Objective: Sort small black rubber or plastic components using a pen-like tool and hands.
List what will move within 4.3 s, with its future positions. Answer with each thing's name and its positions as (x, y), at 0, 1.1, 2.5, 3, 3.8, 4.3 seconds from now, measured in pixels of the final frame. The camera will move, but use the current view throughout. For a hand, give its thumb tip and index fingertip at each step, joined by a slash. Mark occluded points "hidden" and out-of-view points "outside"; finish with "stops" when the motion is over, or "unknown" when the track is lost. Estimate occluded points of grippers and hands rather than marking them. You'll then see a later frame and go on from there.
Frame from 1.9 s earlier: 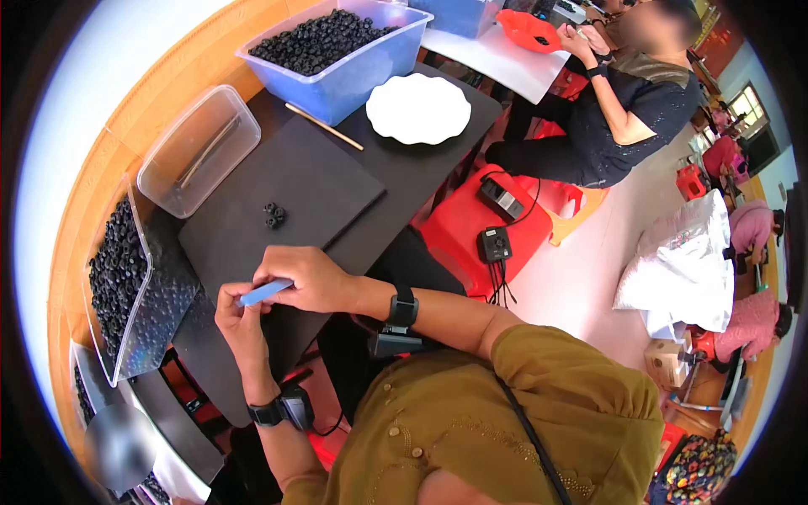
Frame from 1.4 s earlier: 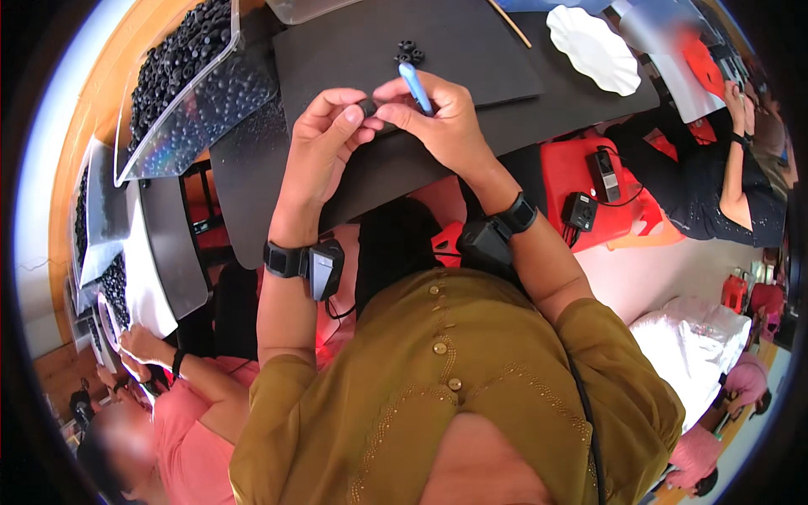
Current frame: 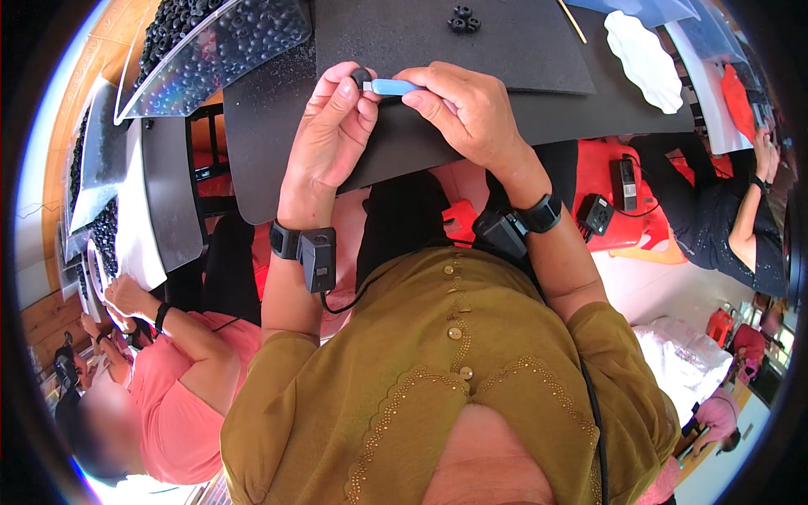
blue pen-like craft knife: (400, 88) (401, 70) (419, 84) (409, 86) (401, 96) (400, 99)
small black rubber cap: (361, 78) (394, 97) (356, 85) stops
left hand: (336, 84)/(349, 66) (373, 100)/(380, 90) (330, 89)/(351, 70) (324, 85)/(348, 75) (336, 96)/(347, 75) (334, 97)/(347, 76)
right hand: (408, 98)/(403, 83) (411, 81)/(412, 68) (414, 98)/(408, 59) (413, 98)/(410, 82) (406, 106)/(405, 93) (405, 108)/(406, 95)

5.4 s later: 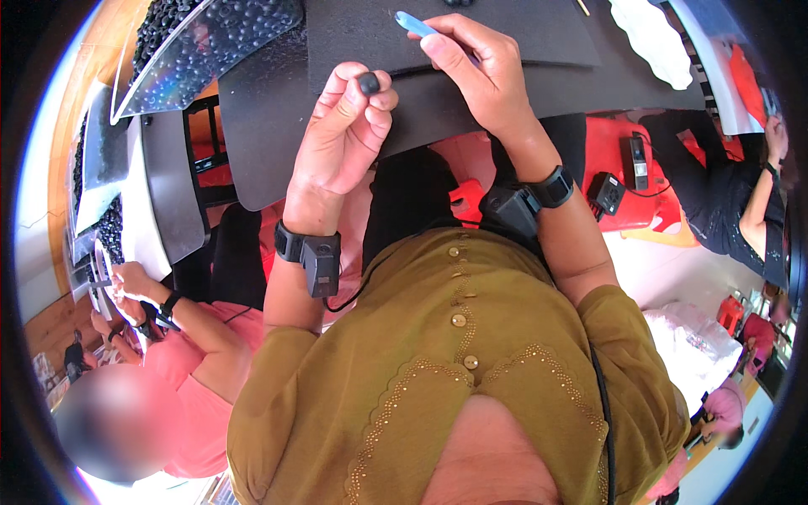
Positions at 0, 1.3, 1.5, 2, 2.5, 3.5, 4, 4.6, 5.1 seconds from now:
blue pen-like craft knife: (424, 32) (519, 11) (531, 12) (519, 13) (467, 27) (433, 57) (428, 62) stops
small black rubber cap: hidden outside outside outside (383, 20) (379, 51) (380, 50) (382, 55) (383, 59)
left hand: (351, 91)/(358, 71) outside outside outside (374, 30)/(385, 4) (358, 55)/(370, 38) (351, 54)/(372, 40) (361, 59)/(373, 42) (383, 70)/(387, 62)
right hand: (422, 44)/(422, 36) (484, 17)/(485, 6) (497, 19)/(493, 12) (493, 17)/(491, 12) (464, 36)/(459, 20) (433, 74)/(435, 55) (428, 75)/(431, 60) stops

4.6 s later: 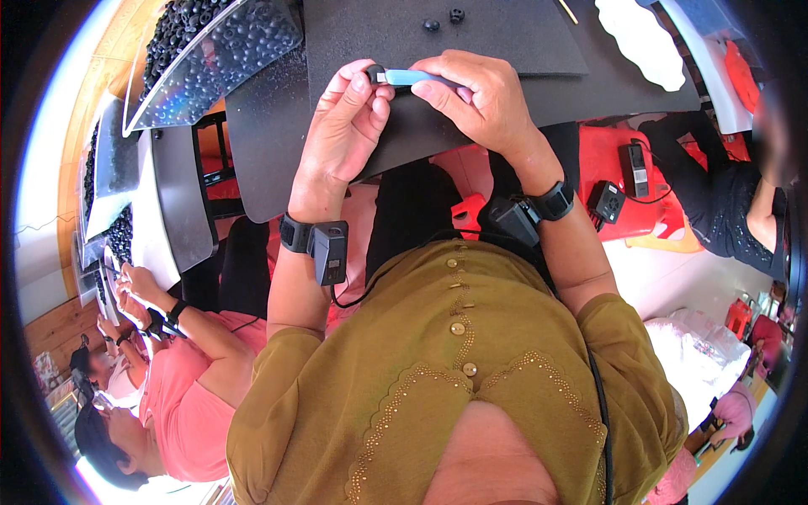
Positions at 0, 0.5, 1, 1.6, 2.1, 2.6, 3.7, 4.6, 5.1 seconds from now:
blue pen-like craft knife: (415, 78) (415, 81) (418, 71) (417, 68) (428, 71) (437, 68) (404, 92) stops
small black rubber cap: (375, 74) (376, 78) (371, 87) (398, 107) (401, 100) (388, 82) (363, 85) stops
left hand: (355, 79)/(366, 63) (375, 90)/(379, 81) (351, 90)/(361, 80) (377, 99)/(390, 88) (380, 91)/(395, 85) (372, 87)/(378, 70) (345, 92)/(351, 71) stops
right hand: (418, 90)/(421, 75) (415, 91)/(422, 77) (398, 96)/(391, 72) (406, 100)/(389, 95) (408, 106)/(400, 91) (415, 86)/(413, 77) (412, 104)/(413, 87) stops

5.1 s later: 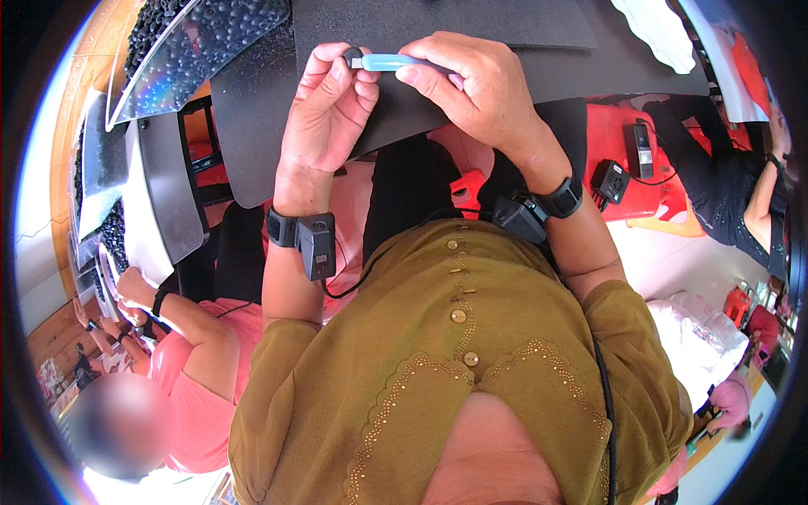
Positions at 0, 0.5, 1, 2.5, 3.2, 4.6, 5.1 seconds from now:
blue pen-like craft knife: (394, 63) (447, 12) (398, 37) (528, 5) (427, 50) hidden outside
small black rubber cap: (352, 57) (357, 67) (371, 65) hidden hidden hidden hidden
small black rubber cap: outside outside outside outside (355, 47) (358, 60) (369, 79)
left hand: (332, 68)/(338, 47) (339, 77)/(343, 55) (353, 66)/(358, 54) outside (342, 61)/(356, 30) (342, 68)/(346, 52) (351, 78)/(365, 68)
right hand: (405, 74)/(411, 63) (422, 19)/(420, 11) (377, 66)/(375, 56) (488, 14)/(479, 4) (431, 58)/(422, 48) unknown

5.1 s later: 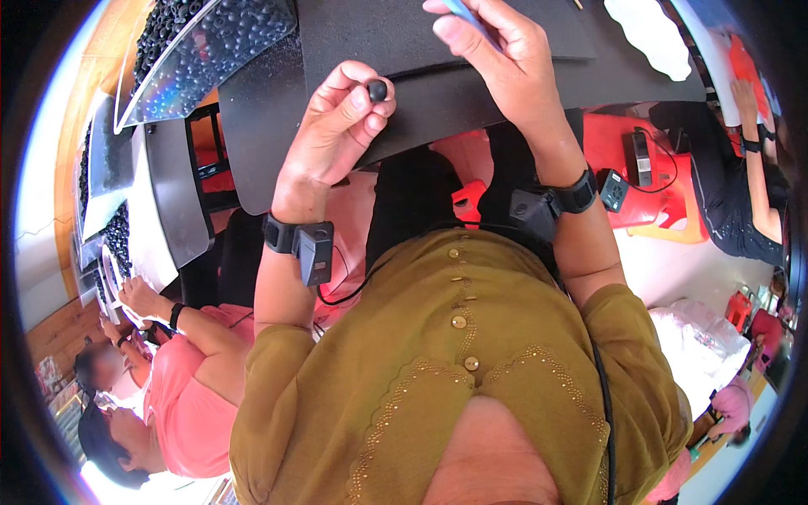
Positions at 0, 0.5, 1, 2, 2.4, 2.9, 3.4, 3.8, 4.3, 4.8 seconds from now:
blue pen-like craft knife: (467, 15) (416, 64) (426, 53) (411, 84) (407, 82) (405, 67) (403, 51) (424, 38) (418, 82) (410, 80)
small black rubber cap: (376, 91) (390, 85) (402, 92) (367, 73) (364, 75) (375, 91) (381, 88) (387, 86) (367, 67) (360, 72)
left hand: (359, 90)/(372, 80) (365, 78)/(386, 69) (384, 95)/(392, 79) (347, 77)/(358, 58) (344, 80)/(355, 64) (362, 94)/(365, 88) (363, 87)/(368, 78) (364, 87)/(368, 80) (340, 71)/(349, 58) (338, 78)/(341, 65)
right hand: (439, 22)/(435, 12) (396, 99)/(389, 79) (404, 85)/(409, 86) (419, 98)/(427, 85) (416, 96)/(426, 83) (452, 14)/(452, 15) (381, 86)/(384, 76) (397, 72)/(395, 80) (424, 99)/(430, 80) (420, 96)/(427, 80)

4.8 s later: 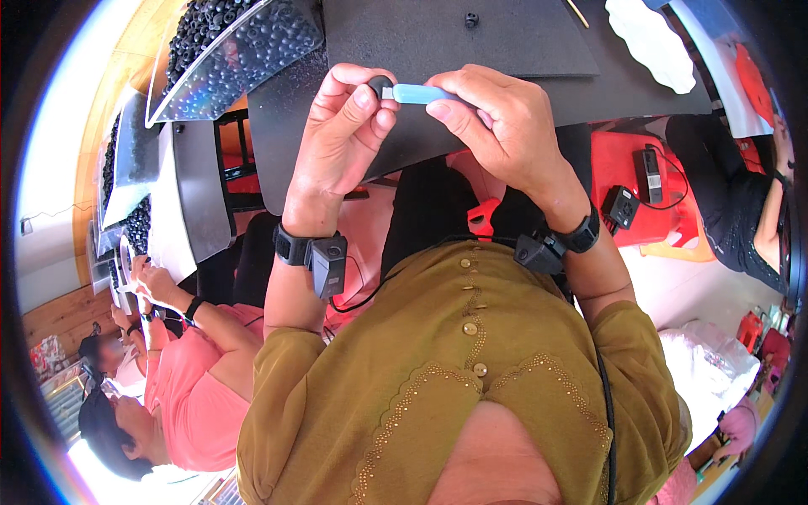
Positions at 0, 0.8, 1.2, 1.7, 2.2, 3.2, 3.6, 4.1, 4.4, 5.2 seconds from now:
blue pen-like craft knife: (424, 95) (425, 73) (488, 38) (539, 25) (544, 30) (447, 58) (436, 35) (438, 34) (431, 37) (443, 33)
small black rubber cap: (380, 87) (395, 98) (288, 11) hidden hidden hidden hidden hidden hidden hidden
small black rubber cap: (471, 20) (471, 20) (471, 20) (471, 20) (475, 13) (381, 64) (366, 59) (382, 17) (382, 23) (409, 36)
left hand: (361, 92)/(363, 80) (379, 100)/(379, 91) (264, 21)/(268, 12) outside (471, 24)/(476, 11) (371, 76)/(373, 56) (352, 71)/(355, 48) (359, 29)/(368, 8) (360, 31)/(368, 14) (391, 51)/(398, 30)
right hand: (433, 109)/(440, 96) (403, 113)/(415, 85) (462, 51)/(464, 51) (518, 37)/(510, 35) (522, 37)/(512, 36) (455, 67)/(460, 69) (441, 45)/(446, 47) (441, 42)/(443, 40) (438, 49)/(441, 48) (446, 42)/(444, 37)

